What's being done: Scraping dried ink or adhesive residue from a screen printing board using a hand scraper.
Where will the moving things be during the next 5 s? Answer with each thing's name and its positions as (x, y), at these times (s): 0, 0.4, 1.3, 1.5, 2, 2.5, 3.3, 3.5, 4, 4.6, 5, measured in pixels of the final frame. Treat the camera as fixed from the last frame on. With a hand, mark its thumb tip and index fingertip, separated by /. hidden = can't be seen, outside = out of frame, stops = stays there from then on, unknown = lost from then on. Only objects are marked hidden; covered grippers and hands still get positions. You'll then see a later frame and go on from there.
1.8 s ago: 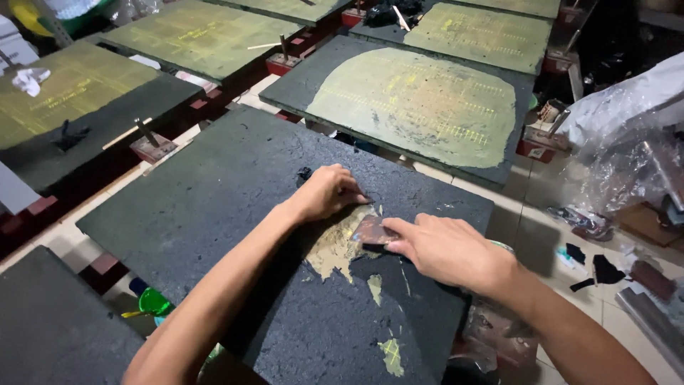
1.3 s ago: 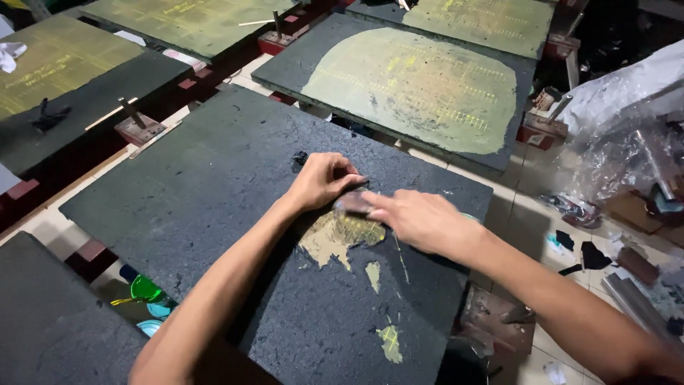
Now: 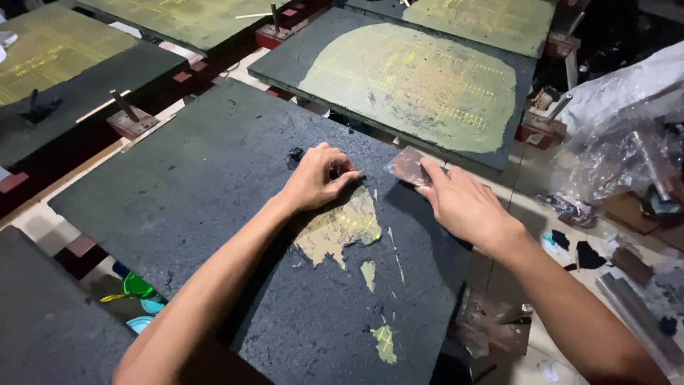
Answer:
metal hand scraper with pale speckled handle: (411, 168) (405, 183) (353, 210) (356, 209) (392, 183) (398, 168) (403, 168) (402, 169) (402, 174) (378, 163) (389, 180)
left hand: (359, 176)/(351, 176) (366, 193)/(365, 174) (361, 181)/(357, 178) (358, 177)/(353, 176) (325, 145)/(321, 140) (293, 111)/(290, 129) (303, 149)/(286, 155) (298, 154)/(291, 153) (327, 168)/(314, 168) (378, 261)/(370, 228) (363, 254)/(360, 253)
right hand: (426, 187)/(426, 166) (422, 205)/(419, 180) (364, 222)/(364, 207) (370, 226)/(376, 212) (407, 206)/(413, 190) (405, 191)/(415, 174) (411, 191)/(419, 170) (411, 191)/(417, 169) (412, 198)/(413, 158) (389, 167)/(394, 162) (385, 177)/(408, 179)

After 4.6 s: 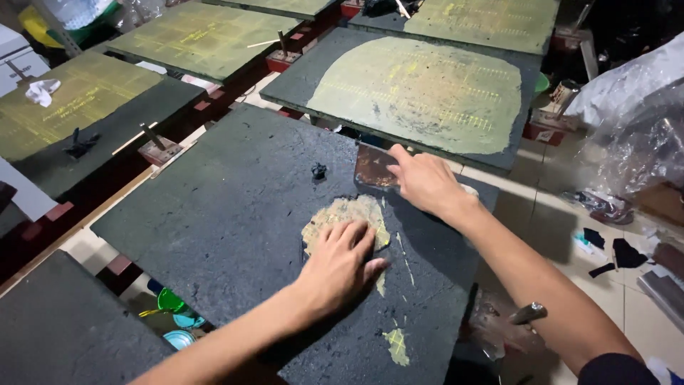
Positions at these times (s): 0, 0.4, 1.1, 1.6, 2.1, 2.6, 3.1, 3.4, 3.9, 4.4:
metal hand scraper with pale speckled handle: (382, 168) (392, 184) (378, 205) (374, 204) (377, 209) (383, 210) (371, 207) (364, 211) (367, 211) (386, 193)
left hand: (384, 263)/(376, 231) (370, 257)/(366, 256) (361, 248)/(354, 247) (365, 253)/(359, 249) (358, 249)/(350, 245) (359, 249)/(349, 235) (360, 254)/(351, 251) (358, 250)/(350, 246) (358, 248)/(351, 244) (366, 258)/(356, 248)
right hand: (392, 171)/(397, 166) (387, 181)/(411, 182) (367, 207)/(386, 187) (370, 201)/(381, 184) (365, 218)/(379, 192) (373, 217)/(384, 193) (363, 214)/(370, 191) (353, 219)/(359, 201) (356, 220)/(362, 206) (375, 191)/(391, 175)

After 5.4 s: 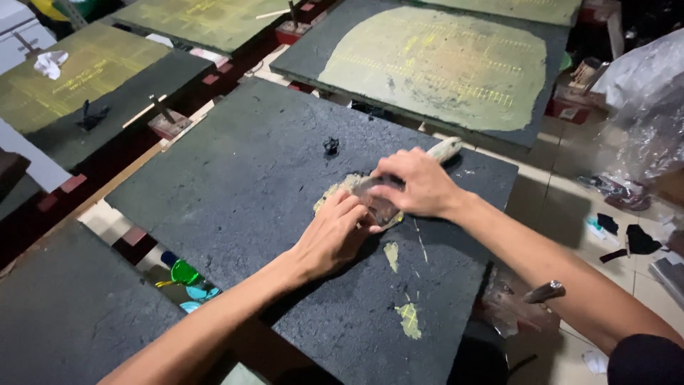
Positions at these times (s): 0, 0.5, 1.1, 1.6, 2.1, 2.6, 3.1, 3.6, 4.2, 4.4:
metal hand scraper with pale speckled handle: (382, 191) (401, 172) (389, 182) (380, 182) (376, 198) (378, 196) (389, 187) (397, 171) (384, 192) (387, 193)
left hand: (379, 225)/(370, 224) (372, 214)/(366, 175) (362, 228)/(351, 227) (375, 232)/(365, 232) (372, 228)/(363, 226) (375, 228)/(366, 227) (386, 235)/(373, 224) (392, 233)/(385, 231) (388, 225)/(380, 224) (392, 230)/(385, 230)
right hand: (374, 192)/(380, 178) (393, 165)/(408, 153) (379, 176)/(390, 161) (368, 179)/(382, 162) (365, 200)/(373, 184) (367, 199)/(377, 181) (380, 188)/(384, 170) (388, 167)/(400, 154) (371, 199)/(381, 179) (374, 195)/(383, 175)

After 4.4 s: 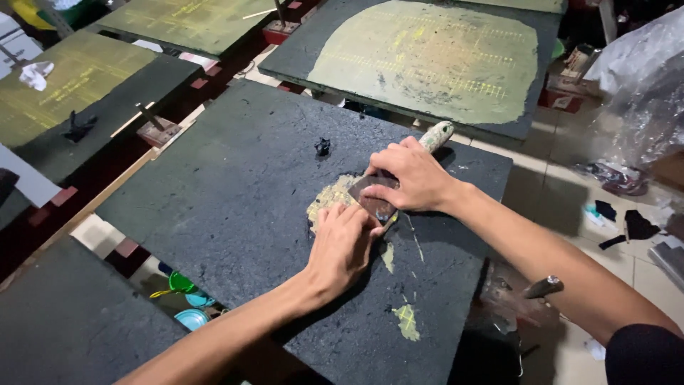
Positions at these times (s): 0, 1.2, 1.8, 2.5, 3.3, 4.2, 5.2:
metal hand scraper with pale speckled handle: (377, 194) (380, 182) (369, 200) (384, 179) (366, 194) (367, 197) (382, 176)
left hand: (384, 231)/(376, 231) (368, 242)/(357, 235) (368, 233)/(358, 231) (335, 207)/(343, 195) (365, 232)/(353, 233) (369, 232)/(358, 233) (377, 246)/(360, 231)
right hand: (364, 196)/(373, 174) (367, 178)/(384, 161) (358, 205)/(373, 188) (373, 179)/(388, 162) (351, 200)/(358, 179) (353, 208)/(354, 187) (373, 175)/(386, 157)

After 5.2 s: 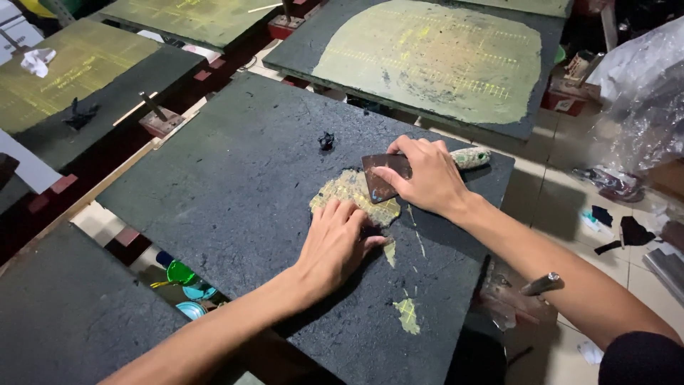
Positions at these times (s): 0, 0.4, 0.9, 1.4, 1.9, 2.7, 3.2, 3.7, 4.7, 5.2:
metal hand scraper with pale speckled handle: (389, 174) (388, 176) (373, 194) (376, 202) (380, 203) (398, 173) (396, 174) (401, 177) (381, 195) (376, 200)
left hand: (383, 243)/(366, 228) (383, 240)/(369, 234) (379, 233)/(368, 231) (382, 235)/(371, 234) (385, 240)/(374, 240) (379, 262)/(390, 237) (380, 251)/(358, 240) (388, 244)/(375, 238) (376, 243)/(370, 234) (381, 235)/(375, 232)
right hand: (380, 172)/(393, 156) (380, 175)/(392, 158) (360, 205)/(367, 188) (362, 211)/(365, 191) (365, 214)/(367, 191) (391, 168)/(402, 152) (389, 171)/(401, 154) (385, 168)/(403, 156) (376, 203)/(384, 176) (368, 215)/(372, 188)

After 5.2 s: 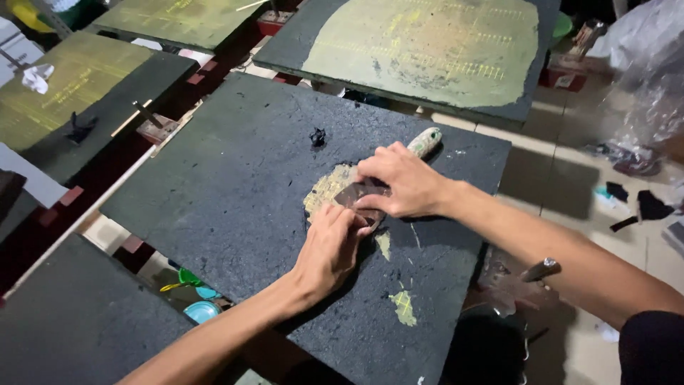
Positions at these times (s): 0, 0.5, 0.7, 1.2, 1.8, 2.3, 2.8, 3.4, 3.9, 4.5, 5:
metal hand scraper with pale speckled handle: (367, 195) (372, 195) (377, 185) (384, 168) (367, 199) (368, 201) (366, 194) (380, 172) (380, 172) (381, 179) (366, 202)
left hand: (372, 229)/(365, 228) (361, 218)/(361, 218) (368, 223)/(374, 219) (365, 237)/(355, 230) (367, 233)/(356, 230) (369, 237)/(360, 234) (373, 242)/(364, 242) (368, 238)/(368, 234) (370, 236)/(353, 216) (377, 247)/(366, 241) (372, 239)/(369, 239)
right hand: (359, 210)/(362, 182) (363, 214)/(365, 187) (366, 202)/(366, 173) (374, 169)/(387, 146) (359, 213)/(362, 188) (356, 215)/(360, 195) (355, 207)/(355, 181) (373, 173)/(382, 150) (372, 175)/(381, 152) (370, 192)/(378, 162) (360, 221)/(363, 191)

